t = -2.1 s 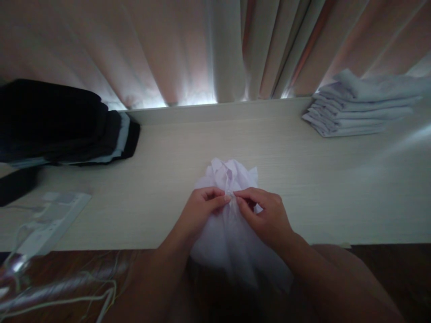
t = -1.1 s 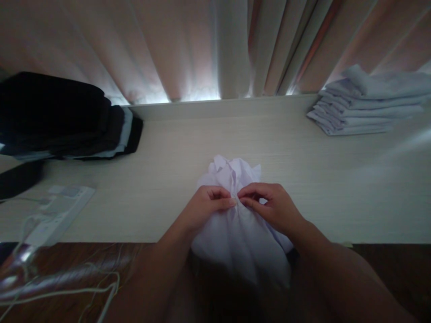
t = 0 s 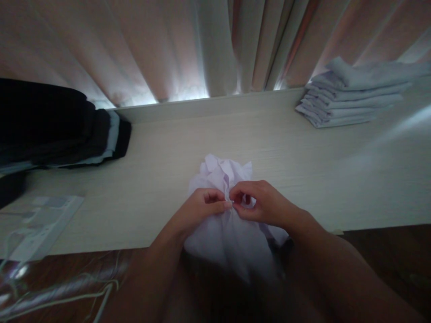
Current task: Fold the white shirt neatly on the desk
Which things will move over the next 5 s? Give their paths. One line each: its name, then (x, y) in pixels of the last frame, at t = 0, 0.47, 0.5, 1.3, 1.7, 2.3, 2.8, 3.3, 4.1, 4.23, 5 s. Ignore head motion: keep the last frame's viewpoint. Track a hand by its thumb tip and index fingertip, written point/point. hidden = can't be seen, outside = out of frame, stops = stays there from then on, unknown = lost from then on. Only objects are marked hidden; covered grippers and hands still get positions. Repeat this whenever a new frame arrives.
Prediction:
left hand: (233, 205)/(227, 210) (227, 202)/(223, 209) (227, 202)/(223, 209) (230, 200)/(224, 206) (228, 202)/(224, 206) (228, 198)/(223, 204) stops
right hand: (238, 207)/(233, 204) (236, 205)/(233, 202) (236, 205)/(233, 202) (235, 204)/(232, 199) (233, 205)/(231, 200) (232, 204)/(230, 200) (231, 204)/(230, 201) (231, 186)/(236, 201) (233, 193)/(240, 205) (233, 192)/(241, 204) (252, 161)/(250, 174)

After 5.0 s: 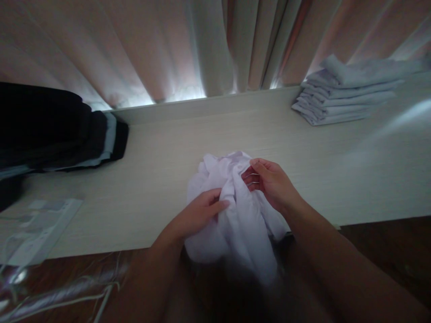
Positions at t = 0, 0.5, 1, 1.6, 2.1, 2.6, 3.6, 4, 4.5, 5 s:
left hand: (231, 201)/(237, 202) (213, 181)/(220, 181) (226, 191)/(227, 182) (224, 192)/(225, 186) (222, 193)/(223, 186) (223, 194)/(224, 186) (227, 193)/(227, 194) (229, 194)/(226, 199) (227, 194)/(226, 198) (229, 196)/(229, 194)
right hand: (248, 160)/(247, 172) (246, 211)/(259, 213) (236, 181)/(240, 176) (242, 198)/(258, 201) (251, 209)/(248, 202) (248, 210)/(264, 209) (230, 195)/(228, 194) stops

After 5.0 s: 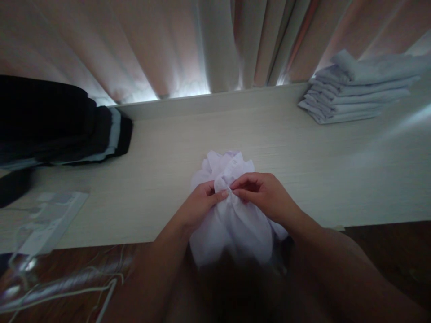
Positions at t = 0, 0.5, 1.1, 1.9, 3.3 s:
left hand: (234, 193)/(234, 191) (235, 194)/(235, 196) (232, 195)/(233, 198) (235, 195)/(232, 196) (229, 193)/(227, 202)

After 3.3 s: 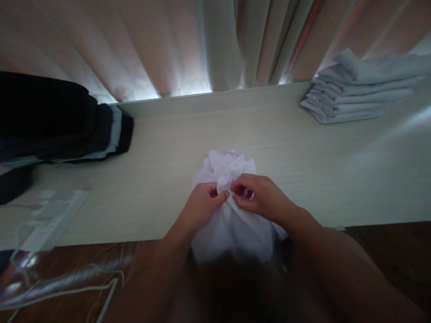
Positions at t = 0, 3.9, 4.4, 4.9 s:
white long-sleeved shirt: (233, 213) (252, 255) (246, 258) outside
left hand: (231, 192)/(228, 201) (230, 222)/(240, 205) (228, 223)/(234, 212) unknown

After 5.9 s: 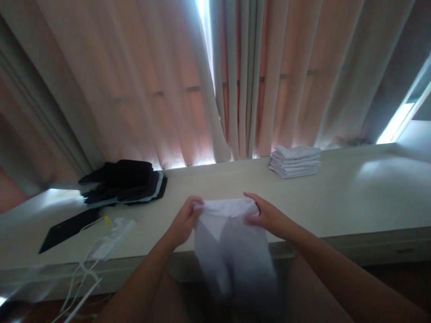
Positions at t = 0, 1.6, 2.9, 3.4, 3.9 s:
white long-sleeved shirt: (232, 249) (240, 250) (235, 235) (244, 229) (235, 215)
left hand: (201, 209)/(202, 206) (186, 206)/(189, 206) (182, 190)/(182, 195) (183, 206)/(183, 210) unknown

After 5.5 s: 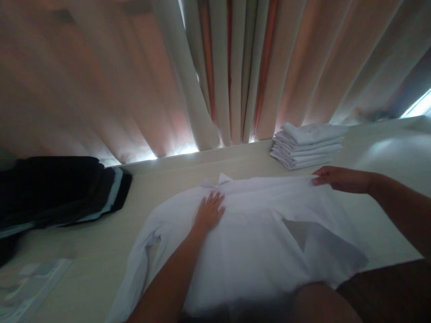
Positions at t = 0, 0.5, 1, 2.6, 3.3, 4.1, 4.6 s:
white long-sleeved shirt: (236, 244) (236, 244) (236, 246) (233, 242) (216, 246) stops
left hand: (223, 208)/(224, 197) (223, 207)/(222, 195) (222, 207)/(222, 195) (220, 207)/(220, 195) (139, 262)/(131, 254) unknown

